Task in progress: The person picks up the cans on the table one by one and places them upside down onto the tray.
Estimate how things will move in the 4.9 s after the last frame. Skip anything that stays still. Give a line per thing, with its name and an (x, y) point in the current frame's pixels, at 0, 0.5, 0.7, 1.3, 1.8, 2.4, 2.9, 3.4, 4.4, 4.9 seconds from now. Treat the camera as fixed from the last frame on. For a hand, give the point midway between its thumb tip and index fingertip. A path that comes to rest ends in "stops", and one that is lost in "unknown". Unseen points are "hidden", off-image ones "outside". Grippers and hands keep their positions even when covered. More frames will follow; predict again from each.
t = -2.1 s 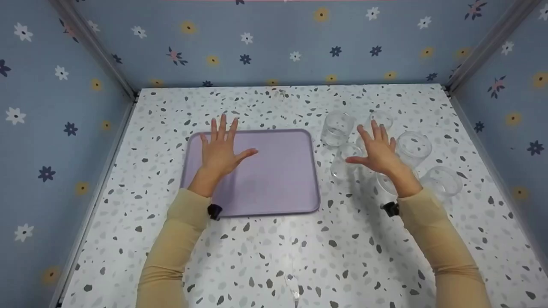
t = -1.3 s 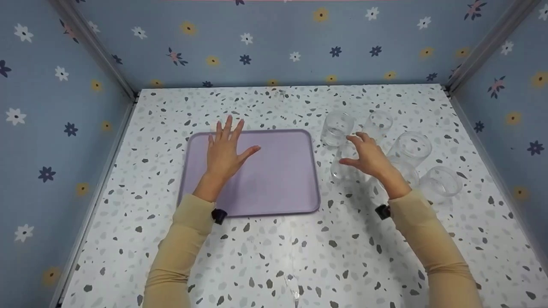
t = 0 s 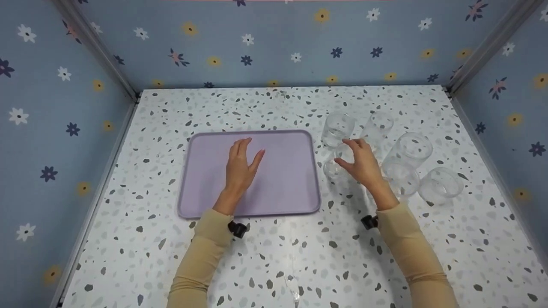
narrow clear plastic can: (341, 163) (327, 159) (321, 157) (306, 162) (299, 166) (298, 168) (289, 165) (272, 165) (234, 160) (226, 157)
left hand: (252, 141) (259, 145) (262, 145) (269, 150) (277, 157) (276, 162) (266, 160) (251, 158) (225, 150) (216, 146)
right hand: (333, 146) (327, 145) (325, 145) (315, 152) (310, 155) (310, 157) (317, 159) (332, 166) (372, 168) (379, 169)

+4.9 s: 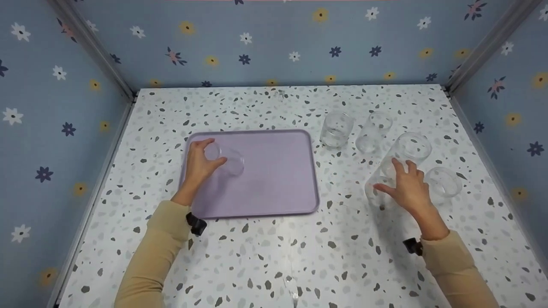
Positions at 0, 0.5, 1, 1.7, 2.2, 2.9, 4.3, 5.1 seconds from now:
narrow clear plastic can: (224, 157) (219, 153) (214, 147) (205, 143) (203, 140) (202, 139) hidden (200, 140)
large wide clear plastic can: (391, 184) (391, 184) (391, 184) (391, 184) (392, 184) (391, 184) (383, 182) (354, 162)
left hand: (214, 146) (210, 139) (206, 132) (200, 128) (200, 126) (200, 125) (213, 117) (232, 122)
right hand: (378, 169) (382, 168) (380, 167) (380, 168) (380, 167) (380, 167) (378, 168) (354, 154)

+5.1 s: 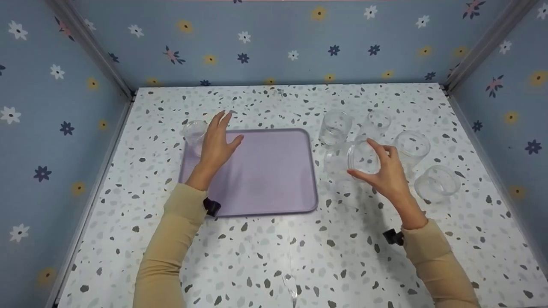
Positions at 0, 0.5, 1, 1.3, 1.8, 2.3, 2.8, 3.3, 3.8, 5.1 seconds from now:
large wide clear plastic can: (353, 161) (338, 153) (320, 151) (311, 152) (300, 158) (298, 157) (298, 157) (295, 155) (281, 153) (256, 148)
left hand: (231, 121) (241, 126) (253, 129) (259, 133) (269, 137) (271, 141) (274, 143) (272, 142) (265, 139) (252, 131)
right hand: (352, 152) (343, 146) (331, 144) (326, 144) (314, 149) (311, 149) (310, 147) (308, 145) (311, 138) (312, 118)

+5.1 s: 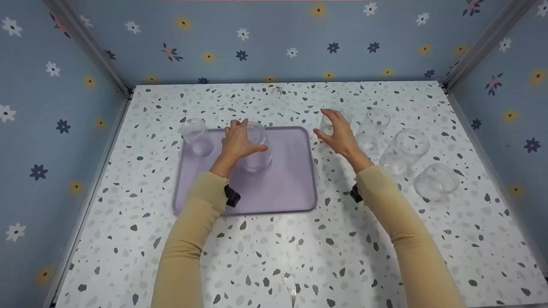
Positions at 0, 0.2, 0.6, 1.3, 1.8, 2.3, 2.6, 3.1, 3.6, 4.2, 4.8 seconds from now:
large wide clear plastic can: (254, 146) (252, 145) (249, 143) (245, 141) stops
right hand: (312, 116) (312, 117) (315, 117) (321, 113) (322, 112) (320, 111) (320, 110) (322, 112) (323, 112) (323, 108) (326, 102)

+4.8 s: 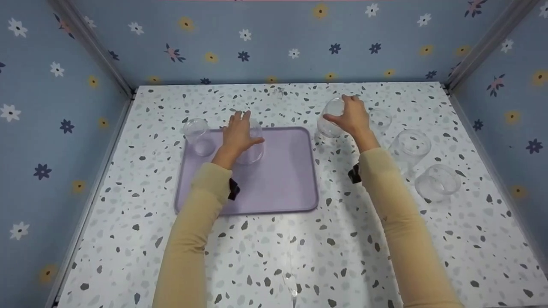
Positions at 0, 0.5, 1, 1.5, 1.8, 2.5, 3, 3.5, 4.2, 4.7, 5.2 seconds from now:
medium clear plastic can: (335, 118) (333, 114) (327, 115) (319, 119) (316, 125) (314, 137) (313, 140) (312, 142) (304, 144) (297, 144) (291, 141)
left hand: (251, 122) (257, 118) (273, 112) (282, 113) (287, 115) (291, 123) (293, 127) (294, 129) (291, 131) (291, 130) (290, 126)
right hand: (327, 103) (331, 99) (328, 101) (326, 105) (327, 111) (324, 123) (323, 126) (324, 127) (327, 128) (331, 132) (347, 130)

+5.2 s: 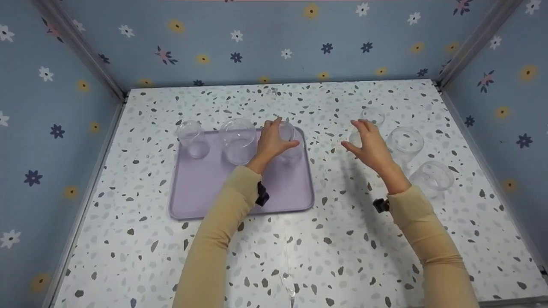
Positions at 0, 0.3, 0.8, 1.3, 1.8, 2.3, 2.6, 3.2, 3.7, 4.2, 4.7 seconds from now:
tall clear plastic can: (401, 150) (401, 150) (401, 150) (401, 150) (401, 150) (399, 150) (398, 150) (397, 152) (387, 155) (372, 155) (353, 152)
left hand: (284, 126) (285, 125) (287, 127) (289, 128) (290, 129) (290, 128) (290, 126) (291, 121) (290, 115) (289, 116) (288, 120)
right hand: (341, 128) (355, 128) (372, 129) (384, 130) (386, 131) (388, 131) (388, 132) (388, 132) (382, 132) (371, 133) (358, 134)

